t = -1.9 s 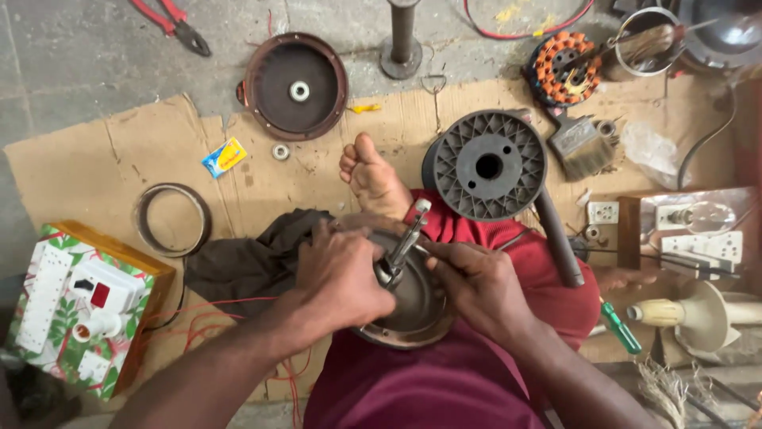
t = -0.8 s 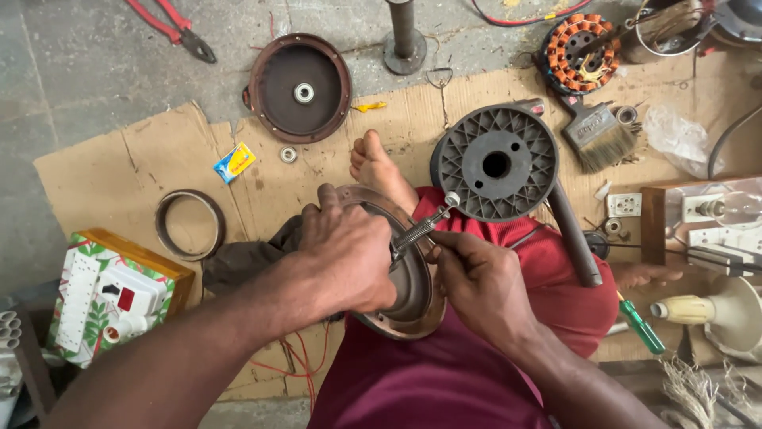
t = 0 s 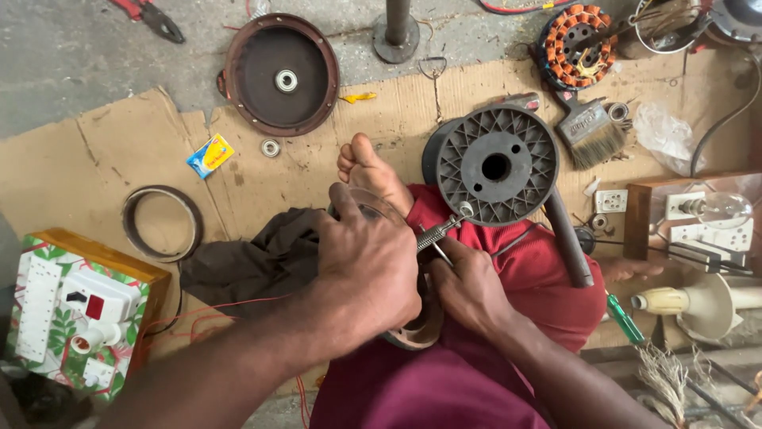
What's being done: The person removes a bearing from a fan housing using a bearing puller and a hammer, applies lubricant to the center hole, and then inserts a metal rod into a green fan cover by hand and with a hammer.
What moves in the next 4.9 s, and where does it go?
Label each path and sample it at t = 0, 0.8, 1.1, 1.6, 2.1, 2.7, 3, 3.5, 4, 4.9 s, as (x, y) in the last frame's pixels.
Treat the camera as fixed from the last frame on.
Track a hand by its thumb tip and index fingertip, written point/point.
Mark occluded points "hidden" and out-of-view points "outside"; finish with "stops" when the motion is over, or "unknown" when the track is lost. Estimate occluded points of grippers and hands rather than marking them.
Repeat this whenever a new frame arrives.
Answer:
large brown fan housing: (393, 272) (392, 261) (392, 256) (391, 260) (395, 261) (394, 260) (392, 256) (390, 256) (390, 255) (392, 283)
threaded bearing puller: (431, 236) (446, 231) (445, 226) (444, 228) (444, 227) (444, 227) (437, 227) (432, 228) (434, 226) (423, 247)
left hand: (389, 291)/(377, 247) (398, 282)/(398, 278) (395, 272)/(397, 271) (395, 278)/(396, 277) (399, 276)/(399, 274) (406, 272)/(397, 277) (395, 279)/(397, 277) (394, 290)/(397, 266) (396, 288)/(395, 252) (364, 318)/(381, 282)
right hand: (440, 260)/(433, 255) (447, 255)/(437, 253) (446, 256)/(447, 241) (450, 247)/(444, 271) (447, 257)/(439, 248) (441, 257)/(439, 247) (441, 251)/(431, 247) (444, 240)/(445, 249) (438, 237)/(425, 225) (438, 266)/(427, 253)

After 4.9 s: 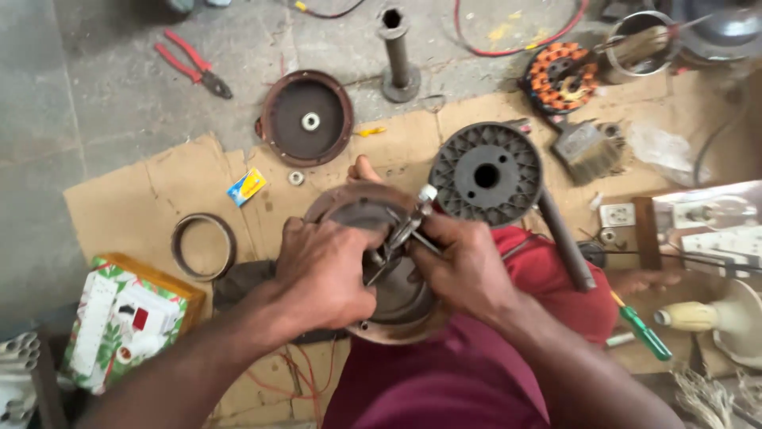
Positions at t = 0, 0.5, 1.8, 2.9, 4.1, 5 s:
large brown fan housing: (379, 265) (480, 175) (482, 181) (485, 168) (480, 178) (480, 177)
threaded bearing puller: (402, 234) (474, 174) (479, 185) (490, 174) (481, 175) (480, 179)
hammer with dark handle: (554, 217) (554, 217) (639, 267) (566, 261) (534, 293) (531, 282)
thin flat metal rod: hidden hidden (515, 206) (525, 183) (496, 202) (474, 145)
left hand: (355, 291)/(370, 267) (446, 201)/(473, 154) (486, 190)/(484, 168) (497, 182)/(492, 166) (485, 191)/(485, 162) (457, 184)/(455, 127)
right hand: (417, 249)/(408, 240) (484, 182)/(486, 155) (652, 279)/(661, 223) (546, 249)/(565, 196) (520, 233)/(532, 220) (452, 167)/(456, 186)

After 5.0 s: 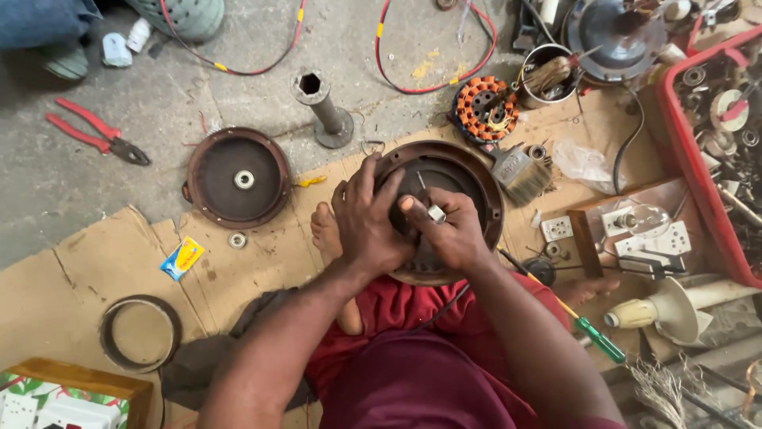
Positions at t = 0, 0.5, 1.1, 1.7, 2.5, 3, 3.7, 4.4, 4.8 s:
threaded bearing puller: (433, 214) (438, 209) (454, 214) (450, 217) (447, 224) (446, 227) (447, 232) (453, 203) (450, 206)
thin flat metal rod: (421, 182) (426, 206) (432, 238) (443, 192) (438, 244) (435, 250) (425, 248) (451, 177) (453, 199)
left hand: (412, 222)/(400, 168) (403, 219)/(390, 169) (409, 240)/(425, 208) (424, 249)/(418, 211) (404, 240)/(422, 232) (403, 234)/(422, 214) (405, 235)/(419, 222) (435, 253)/(435, 239) (427, 243)/(432, 234)
right hand: (404, 207)/(412, 224) (418, 188)/(419, 204) (464, 237)/(455, 202) (441, 225)/(453, 234) (464, 212)/(451, 188) (461, 217)/(451, 195) (428, 254)/(441, 215) (439, 187)/(452, 139) (432, 237)/(445, 177)

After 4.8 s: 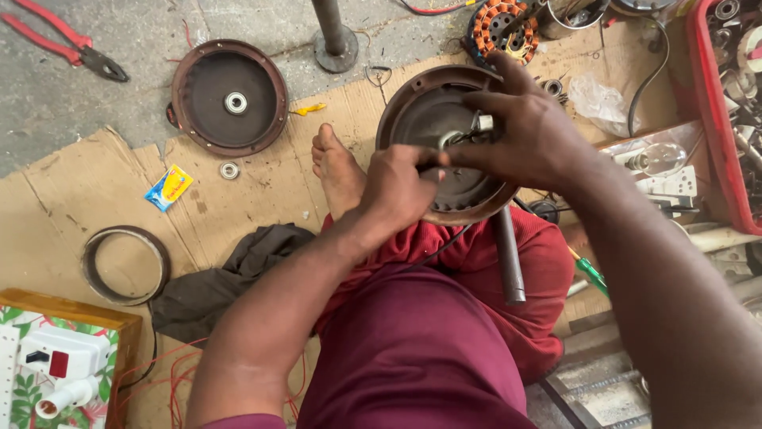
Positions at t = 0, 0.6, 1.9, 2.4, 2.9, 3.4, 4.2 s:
large brown fan housing: (450, 145) (458, 142) (453, 149) (458, 146) (456, 147) (448, 161) (447, 160)
threaded bearing puller: (469, 132) (474, 146) (470, 151) (469, 153) (467, 151) (462, 164) (455, 161)
thin flat metal rod: (474, 122) (458, 129) hidden (478, 168) (478, 172) (454, 131) hidden
left hand: (438, 173)/(444, 165) (430, 163)/(442, 153) (469, 162)/(467, 144) (469, 155)/(473, 128) (462, 159)/(465, 117) (434, 163)/(435, 66) (460, 172)/(449, 117)
right hand: (447, 163)/(467, 97) (460, 156)/(492, 140) (483, 153)/(490, 131) (487, 187)/(483, 177) (488, 191)/(491, 176) (470, 145)/(462, 141) (438, 73)/(437, 80)

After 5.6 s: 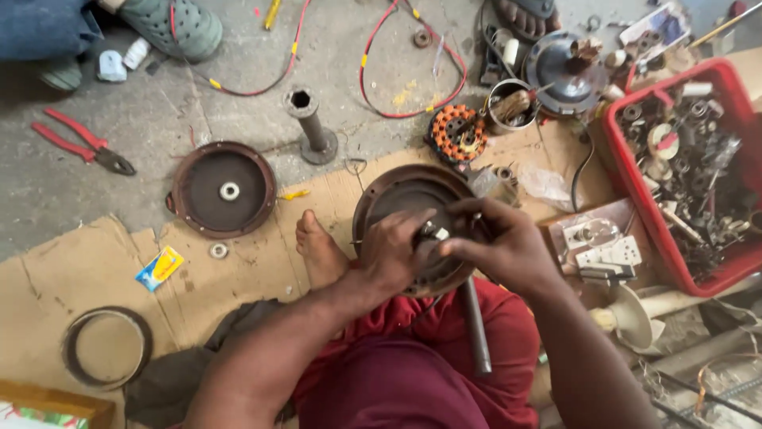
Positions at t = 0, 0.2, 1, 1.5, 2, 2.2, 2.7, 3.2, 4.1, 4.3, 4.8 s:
threaded bearing puller: (430, 231) (431, 233) (428, 236) (414, 225) (412, 189) (362, 194) (357, 219) (358, 233) (373, 299) (378, 299) (359, 305)
short silver metal sleeve: hidden hidden hidden hidden (430, 212) (399, 212) (385, 224) (392, 238) (411, 289) (421, 280) (399, 227)
thin flat metal rod: hidden hidden hidden hidden hidden (527, 224) (491, 244) (495, 240) stops
left hand: (435, 241)/(430, 211) (436, 233)/(435, 225) (432, 235)/(438, 219) (426, 233)/(424, 209) (430, 209)/(425, 197) (387, 201)/(381, 189) (362, 213)/(366, 210) (363, 222)/(374, 227) (357, 274)/(358, 262) (353, 271)/(358, 265) (332, 282)/(330, 275)
right hand: (450, 234)/(452, 209) (439, 234)/(445, 219) (428, 236)/(437, 220) (654, 153)/(662, 127) (637, 226)/(632, 227) (578, 229)/(574, 238) (523, 240)/(526, 241) (415, 278)/(428, 217) (416, 321)/(416, 279) (429, 302)/(426, 270) (433, 287)/(433, 247)

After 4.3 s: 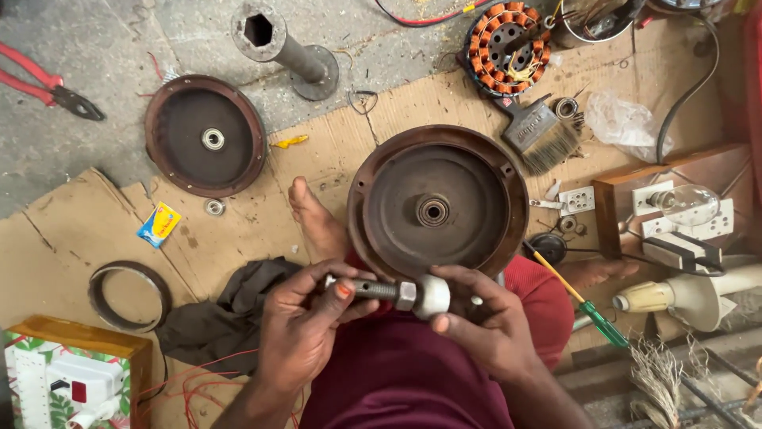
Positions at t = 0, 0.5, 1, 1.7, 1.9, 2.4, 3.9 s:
threaded bearing puller: (383, 291) (361, 298) (386, 333) (378, 336) (378, 334) (382, 336) (300, 134)
short silver metal sleeve: (433, 297) (411, 222) stops
grimy oil bottle with nozzle: (598, 17) (598, 17) (598, 17) (598, 17) (598, 17) (598, 17) outside
left hand: (344, 284)/(353, 273) (314, 307)/(313, 295) (341, 354)/(338, 337) (334, 355)/(334, 336) (335, 351)/(334, 333) (337, 355)/(336, 336) (313, 205)/(312, 215)
right hand: (441, 324)/(442, 276) (447, 310)/(453, 260) (411, 355)/(422, 316) (412, 379)/(420, 306) (409, 388)/(422, 313) (397, 362)/(400, 314) (575, 11)/(574, 39)

